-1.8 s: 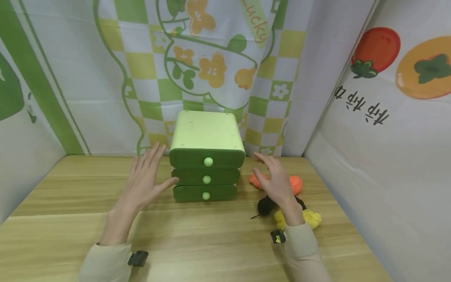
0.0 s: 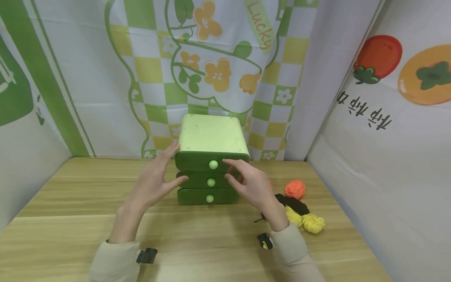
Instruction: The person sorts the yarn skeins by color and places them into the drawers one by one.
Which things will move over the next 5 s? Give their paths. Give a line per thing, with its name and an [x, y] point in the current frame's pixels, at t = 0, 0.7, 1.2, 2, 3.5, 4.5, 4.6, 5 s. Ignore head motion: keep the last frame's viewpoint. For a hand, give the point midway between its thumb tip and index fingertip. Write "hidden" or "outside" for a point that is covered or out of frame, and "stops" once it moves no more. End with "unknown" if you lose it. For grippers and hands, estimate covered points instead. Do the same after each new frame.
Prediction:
green drawer with round knob: [213, 161] [213, 161] [212, 163] [213, 170] [214, 175] stops
right hand: [218, 168] [207, 167] [206, 169] [208, 177] [215, 183] [233, 187] [236, 188] [245, 192]

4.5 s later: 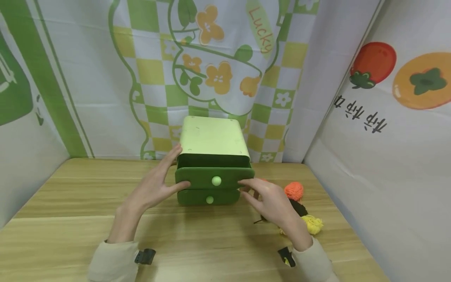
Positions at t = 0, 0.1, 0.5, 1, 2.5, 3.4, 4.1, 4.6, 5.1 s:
right hand: [234, 188] [237, 189] [245, 193] [254, 200] [274, 210] [278, 219] stops

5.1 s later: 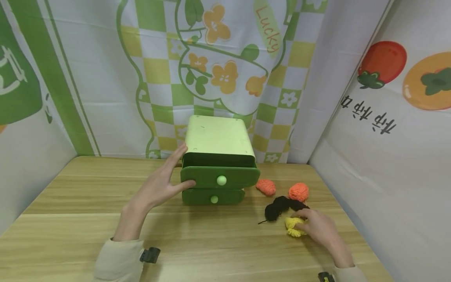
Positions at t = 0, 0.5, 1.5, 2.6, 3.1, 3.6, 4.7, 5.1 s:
yellow yarn skein: [296, 226] [295, 224] [287, 207] [275, 176] [265, 164] [256, 159] [239, 157] [237, 158]
right hand: [284, 220] [284, 216] [277, 202] [267, 174] [258, 163] [250, 158] [232, 153] [230, 153]

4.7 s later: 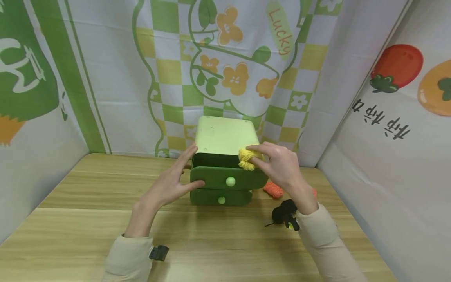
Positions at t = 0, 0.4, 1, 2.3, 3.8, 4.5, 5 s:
yellow yarn skein: [249, 159] [246, 159] [243, 162] [232, 165] stops
right hand: [241, 154] [239, 154] [241, 158] [244, 161] [285, 184] [294, 196] [299, 202]

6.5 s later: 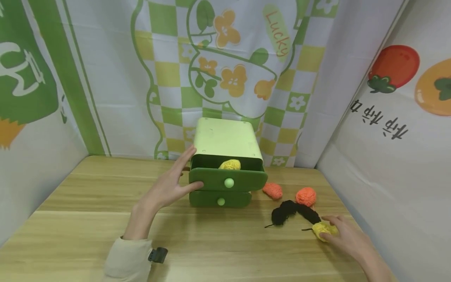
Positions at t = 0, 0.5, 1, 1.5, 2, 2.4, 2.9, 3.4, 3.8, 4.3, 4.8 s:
yellow yarn skein: [324, 230] [327, 231] [326, 232] [325, 232] [325, 233] [325, 232] [326, 231] [324, 229] [325, 228] [324, 222] [320, 214]
right hand: [312, 223] [316, 228] [315, 229] [314, 229] [314, 231] [313, 230] [314, 229] [313, 226] [313, 226] [312, 220] [309, 211]

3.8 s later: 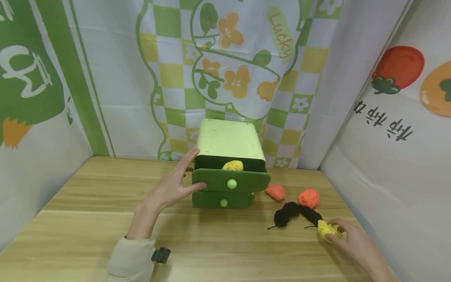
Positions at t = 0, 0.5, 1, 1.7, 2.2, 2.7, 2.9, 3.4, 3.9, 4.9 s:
yellow yarn skein: [328, 230] [327, 224] [324, 215] [310, 198] [302, 190] [293, 177] [286, 171] [274, 164] [261, 162] [250, 163]
right hand: [316, 228] [315, 222] [313, 213] [302, 196] [294, 189] [284, 178] [278, 173] [265, 165] [254, 163] [246, 164]

